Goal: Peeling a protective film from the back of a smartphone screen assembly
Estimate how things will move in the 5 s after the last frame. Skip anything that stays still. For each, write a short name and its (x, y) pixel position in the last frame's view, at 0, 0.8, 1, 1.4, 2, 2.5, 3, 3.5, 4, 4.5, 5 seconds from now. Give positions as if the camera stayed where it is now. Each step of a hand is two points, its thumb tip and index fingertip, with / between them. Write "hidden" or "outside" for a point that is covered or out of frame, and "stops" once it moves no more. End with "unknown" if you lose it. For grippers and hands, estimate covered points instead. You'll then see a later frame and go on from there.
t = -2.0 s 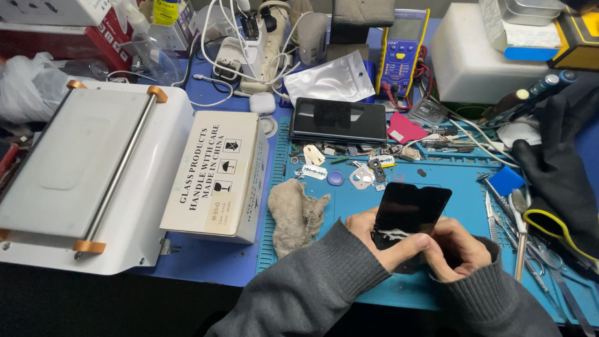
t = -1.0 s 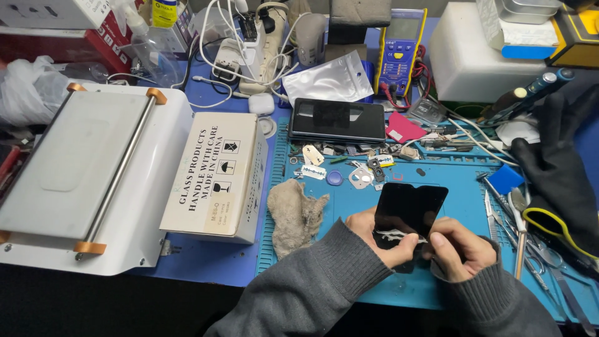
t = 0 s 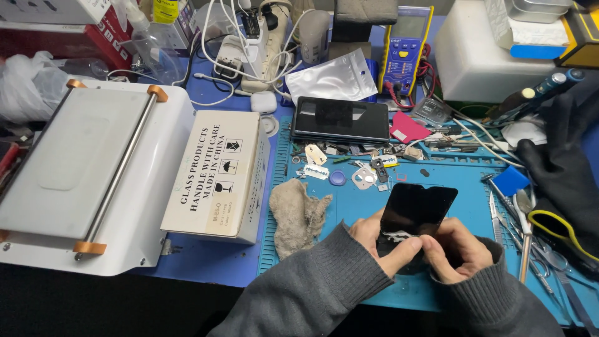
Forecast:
crumpled protective film: (399, 236) (401, 238) (402, 236) (403, 234) (404, 236) (403, 233) (408, 236) (410, 237) (413, 238) (407, 239) (407, 241)
left hand: (417, 238)/(420, 216) (405, 237)/(405, 234) (405, 236)/(408, 230) (399, 228)/(399, 224) (396, 232)/(399, 228) (393, 231)/(394, 231) (391, 231)/(390, 236) (391, 237)/(392, 244) (390, 227)/(386, 250) (391, 225)/(384, 247) (391, 228)/(391, 245)
right hand: (425, 240)/(427, 240) (423, 244)/(424, 243) (426, 234)/(430, 245) (420, 236)/(419, 232) (409, 237)/(412, 207) (416, 231)/(414, 199) (401, 234)/(408, 200) (399, 233)/(409, 205) (402, 232)/(411, 213) (416, 237)/(418, 200) (415, 242)/(422, 205)

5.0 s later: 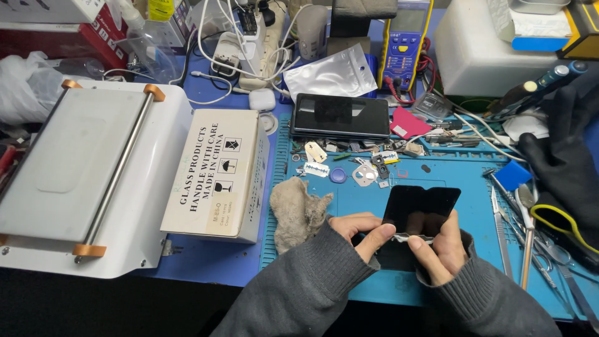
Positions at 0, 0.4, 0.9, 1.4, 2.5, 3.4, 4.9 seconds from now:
left hand: (391, 225)/(391, 242) (392, 225)/(390, 241) (406, 234)/(408, 232) (396, 245)/(410, 223) (400, 236)/(411, 230) (402, 232)/(411, 215) (413, 238)/(416, 233)
right hand: (416, 238)/(422, 201) (417, 231)/(414, 218) (418, 241)/(416, 199) (412, 232)/(414, 202) (412, 237)/(418, 209) (411, 241)/(415, 213) (415, 242)/(417, 198)

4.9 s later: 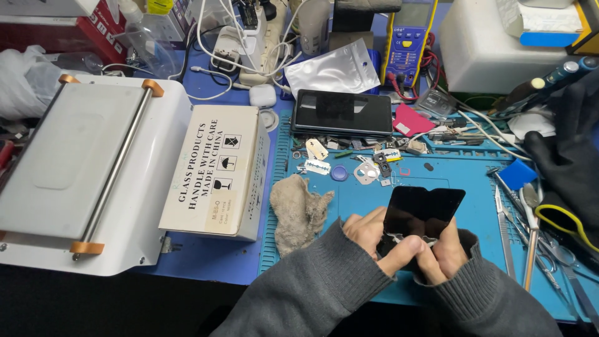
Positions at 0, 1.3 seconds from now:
left hand: (417, 238)/(419, 232) (409, 235)/(393, 244)
right hand: (417, 241)/(420, 196) (418, 232)/(420, 233)

